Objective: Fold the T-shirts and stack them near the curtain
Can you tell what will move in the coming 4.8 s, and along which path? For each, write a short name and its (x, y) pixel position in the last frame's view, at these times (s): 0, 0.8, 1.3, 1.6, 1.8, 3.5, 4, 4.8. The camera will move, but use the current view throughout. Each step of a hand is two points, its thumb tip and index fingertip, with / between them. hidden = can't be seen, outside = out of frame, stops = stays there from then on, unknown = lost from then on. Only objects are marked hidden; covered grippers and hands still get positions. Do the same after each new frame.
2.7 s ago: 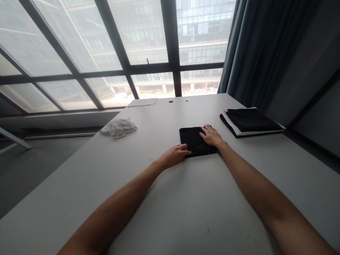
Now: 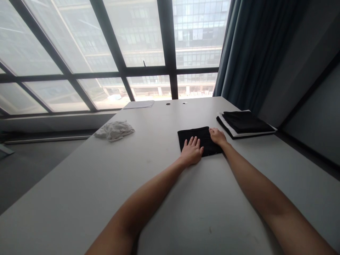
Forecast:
black T-shirt with white lettering: (198, 142) (198, 142) (198, 142) (198, 142) (198, 142) (199, 141) (199, 139) (204, 130)
left hand: (204, 147)/(201, 140) (193, 141)/(193, 133) (199, 150)/(198, 139) (200, 151)/(198, 139) (201, 151)/(198, 139) (206, 151)/(208, 144) (206, 148)/(207, 140) (190, 133)/(189, 129)
right hand: (211, 129)/(209, 130) (206, 128)/(206, 124) (199, 135)/(199, 130) (199, 135)/(199, 130) (198, 135)/(199, 130) (207, 135)/(210, 137) (205, 135)/(204, 131) (209, 119)/(208, 111)

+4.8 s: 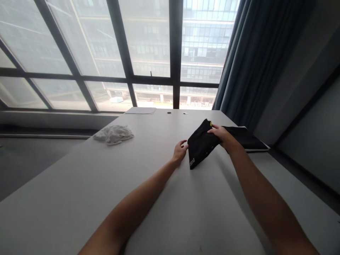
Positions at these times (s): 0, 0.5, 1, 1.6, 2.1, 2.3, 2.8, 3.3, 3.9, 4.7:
black T-shirt with white lettering: (202, 143) (226, 128) (244, 126) (242, 134) (243, 135) (240, 137) stops
left hand: (188, 144)/(187, 140) (213, 136)/(201, 132) (230, 126)/(224, 118) (235, 135)/(227, 124) (231, 127)/(231, 123) (235, 129)/(231, 126) (234, 130)/(230, 125) (201, 139)/(199, 133) (191, 155)/(192, 148) (189, 157)/(191, 151)
right hand: (207, 132)/(207, 125) (233, 115)/(231, 109) (255, 122)/(253, 119) (252, 130)/(248, 128) (254, 128)/(254, 128) (240, 125)/(239, 121) (242, 130)/(242, 128) (210, 140)/(206, 134) (191, 152)/(190, 147) (193, 155)/(192, 151)

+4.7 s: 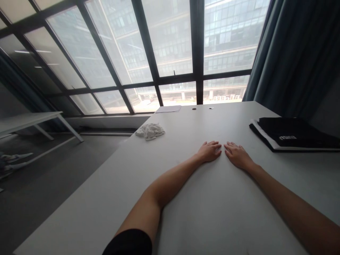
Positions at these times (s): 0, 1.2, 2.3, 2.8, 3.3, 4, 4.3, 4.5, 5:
crumpled white T-shirt: (150, 131) (188, 130) (216, 140) (213, 140) (203, 138) (202, 148) (196, 147) stops
left hand: (222, 152)/(222, 146) (204, 140)/(203, 141) (205, 138)/(209, 135) (214, 145)/(218, 141) (200, 124)/(198, 125) (207, 127)/(203, 133) (184, 122)/(182, 122) (194, 132)/(195, 130) (189, 140)/(190, 139)
right hand: (226, 150)/(223, 146) (226, 150)/(223, 143) (229, 149)/(226, 139) (224, 147)/(224, 144) (228, 142)/(230, 132) (230, 143)/(226, 139) (225, 146)/(222, 144) (217, 155)/(213, 148) (224, 148)/(221, 148)

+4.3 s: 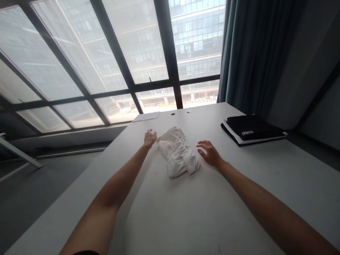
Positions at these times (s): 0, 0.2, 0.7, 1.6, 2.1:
left hand: (159, 131)/(158, 130) (171, 139)/(172, 137) (166, 149)/(167, 148) (171, 143)/(175, 140) (166, 151)/(164, 149)
right hand: (199, 149)/(196, 148) (192, 159)/(188, 154) (199, 151)/(197, 152) (199, 154)/(196, 153) (198, 150)/(197, 148)

